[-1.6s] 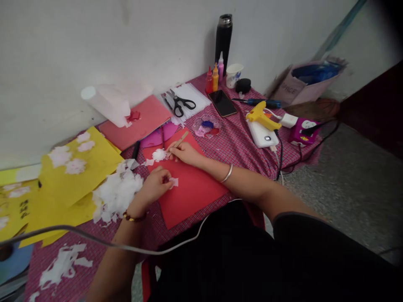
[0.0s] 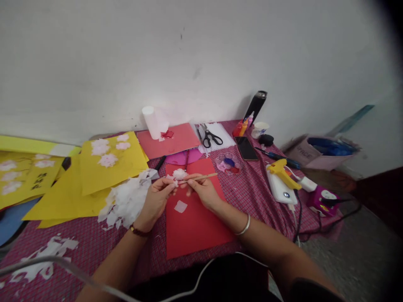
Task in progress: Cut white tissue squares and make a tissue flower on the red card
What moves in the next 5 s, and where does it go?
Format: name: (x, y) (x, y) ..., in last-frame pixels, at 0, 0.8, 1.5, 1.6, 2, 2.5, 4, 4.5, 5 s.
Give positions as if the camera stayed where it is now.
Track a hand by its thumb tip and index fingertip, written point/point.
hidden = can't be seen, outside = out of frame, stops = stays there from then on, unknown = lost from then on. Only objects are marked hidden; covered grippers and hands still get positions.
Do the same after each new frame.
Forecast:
thin wooden stick: (200, 178) (201, 173) (196, 181) (193, 184) (191, 188) (199, 178) (201, 177) (202, 175) (207, 168)
white tissue square: (181, 206) (181, 206) (181, 206) (181, 206) (181, 206) (181, 206) (176, 184) (176, 182) (187, 176)
left hand: (177, 184)/(174, 185) (171, 175)/(174, 174) (172, 177)/(176, 178) (171, 178)/(176, 178) (171, 178)/(176, 178) (172, 178)/(176, 178) (183, 187)/(178, 183) (179, 184)/(174, 183) (191, 175)/(191, 176)
right hand: (187, 181)/(185, 180) (191, 174)/(190, 177) (190, 182)/(184, 183) (188, 185)/(182, 186) (186, 188)/(180, 188) (191, 178)/(188, 180) (190, 179)/(189, 181) (192, 173)/(189, 177) (202, 164)/(200, 165)

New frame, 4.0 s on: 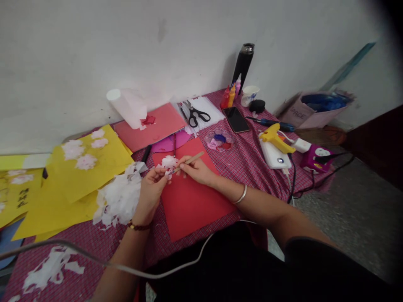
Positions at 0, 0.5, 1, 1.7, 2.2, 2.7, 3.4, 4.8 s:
thin wooden stick: (189, 161) (190, 158) (194, 150) (190, 153) (187, 156) (186, 162) (179, 182) (188, 153)
white tissue square: (167, 173) (166, 171) (178, 163) (177, 167) (173, 166) (173, 165) hidden hidden
left hand: (172, 175)/(168, 172) (166, 174)/(162, 173) (177, 161)/(178, 162) (172, 169)/(175, 167) (169, 166)/(168, 167) (168, 167)/(168, 168) (167, 167)/(168, 169) (157, 169)/(158, 167)
right hand: (177, 166)/(177, 168) (178, 159)/(177, 164) (188, 147)/(185, 148) (183, 154)/(184, 159) (181, 159)/(181, 166) (180, 165)/(175, 167) (177, 183)/(176, 180) (180, 154)/(180, 160)

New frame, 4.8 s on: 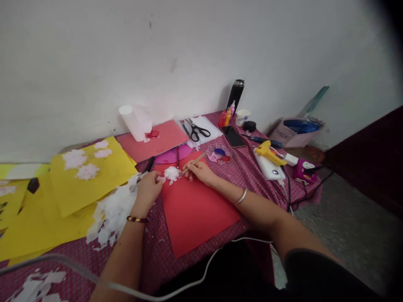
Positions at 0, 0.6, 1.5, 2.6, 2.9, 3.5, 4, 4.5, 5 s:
black-handled scissors: (196, 129) (196, 129) (194, 128) (202, 181) (199, 181) (197, 180) (205, 175) (201, 171) (206, 142)
thin wooden stick: (192, 164) (187, 198) (145, 192) (164, 181) (166, 181) (166, 182) (162, 181) (161, 178) (156, 180)
left hand: (160, 179)/(161, 177) (174, 186)/(191, 188) (159, 190)/(158, 192) (167, 181)/(167, 185) (169, 182)/(168, 185) (168, 183)/(168, 189) (164, 182)/(166, 185) (167, 182)/(165, 187) (161, 182)/(162, 179)
right hand: (185, 164)/(184, 170) (183, 196)/(173, 192) (199, 136)/(200, 129) (205, 184)/(203, 187) (200, 182)/(201, 187) (197, 186)/(195, 186) (209, 182)/(205, 181) (207, 175)/(205, 177) (206, 144)/(205, 141)

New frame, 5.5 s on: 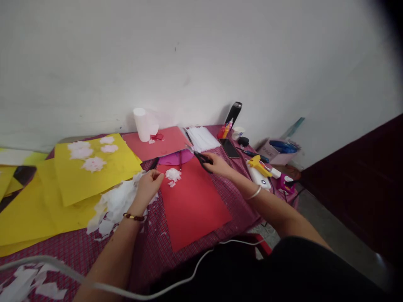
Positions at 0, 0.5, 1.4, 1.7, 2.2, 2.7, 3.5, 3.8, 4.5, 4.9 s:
black-handled scissors: (199, 157) (205, 150) (197, 135) stops
thin wooden stick: hidden hidden (154, 179) (168, 177) (166, 180) (165, 180) (164, 180) (163, 180) (209, 239) (226, 258)
left hand: (163, 174)/(160, 179) (165, 180)/(158, 191) (159, 177)/(161, 177) (167, 180)/(171, 179) (167, 180)/(172, 179) (164, 182)/(169, 182) (161, 183)/(165, 185) (161, 182)/(165, 184) (217, 241)/(220, 264) (229, 261)/(220, 267)
right hand: (204, 165)/(199, 156) (211, 158)/(209, 153) (173, 177)/(169, 178) (188, 182)/(184, 185) (186, 186)/(181, 187) (189, 181)/(182, 180) (188, 181)/(181, 178) (188, 180)/(182, 178) (203, 231)/(198, 234) (230, 249)/(222, 261)

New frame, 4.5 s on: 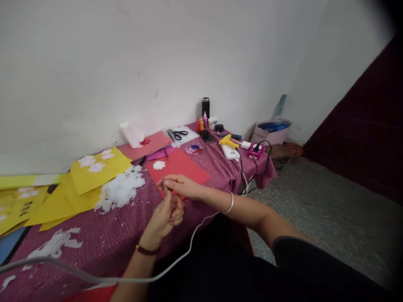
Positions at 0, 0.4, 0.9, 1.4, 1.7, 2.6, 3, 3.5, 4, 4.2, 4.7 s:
black-handled scissors: (177, 133) (177, 133) (177, 133) (173, 131) (175, 152) (197, 209) (200, 211) (206, 197) (204, 200) (207, 194) (208, 179)
thin wooden stick: (167, 191) (185, 205) (159, 199) (137, 193) (155, 220) (184, 221) (185, 216) (186, 211) (192, 215) (191, 213) (201, 221)
left hand: (170, 189)/(179, 208) (188, 207)/(189, 219) (151, 193)/(159, 209) (145, 188)/(147, 188) (148, 195)/(155, 197) (191, 221)/(190, 237) (193, 219)/(191, 233) (187, 212)/(192, 219) (194, 216)/(197, 224) (193, 216)/(198, 224) (201, 221)/(205, 233)
right hand: (162, 186)/(160, 190) (179, 192)/(181, 207) (179, 137)/(178, 135) (176, 132)/(178, 129) (179, 159)/(170, 146) (210, 212)/(198, 197) (209, 218)/(199, 203) (212, 212)/(205, 193) (212, 209)/(203, 195) (213, 207)/(206, 191) (210, 191)/(205, 175)

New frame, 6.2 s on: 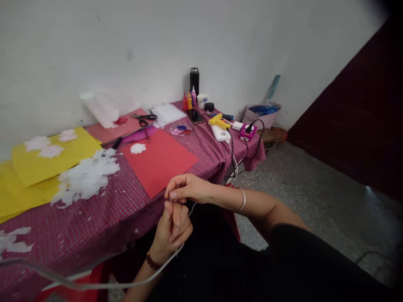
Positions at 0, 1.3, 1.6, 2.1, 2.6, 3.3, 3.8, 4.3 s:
left hand: (169, 201)/(173, 226) (179, 205)/(179, 220) (182, 207)/(181, 218) (177, 206)/(187, 216) (180, 206)/(188, 212) (178, 208)/(184, 216) (178, 206)/(183, 213) (178, 207)/(184, 216)
right hand: (167, 200)/(166, 198) (184, 195)/(184, 197) (188, 196)/(188, 201) (183, 192)/(186, 196) (187, 196)/(186, 200) (184, 196)/(183, 199) (183, 191)/(179, 194) (183, 195)/(183, 196)

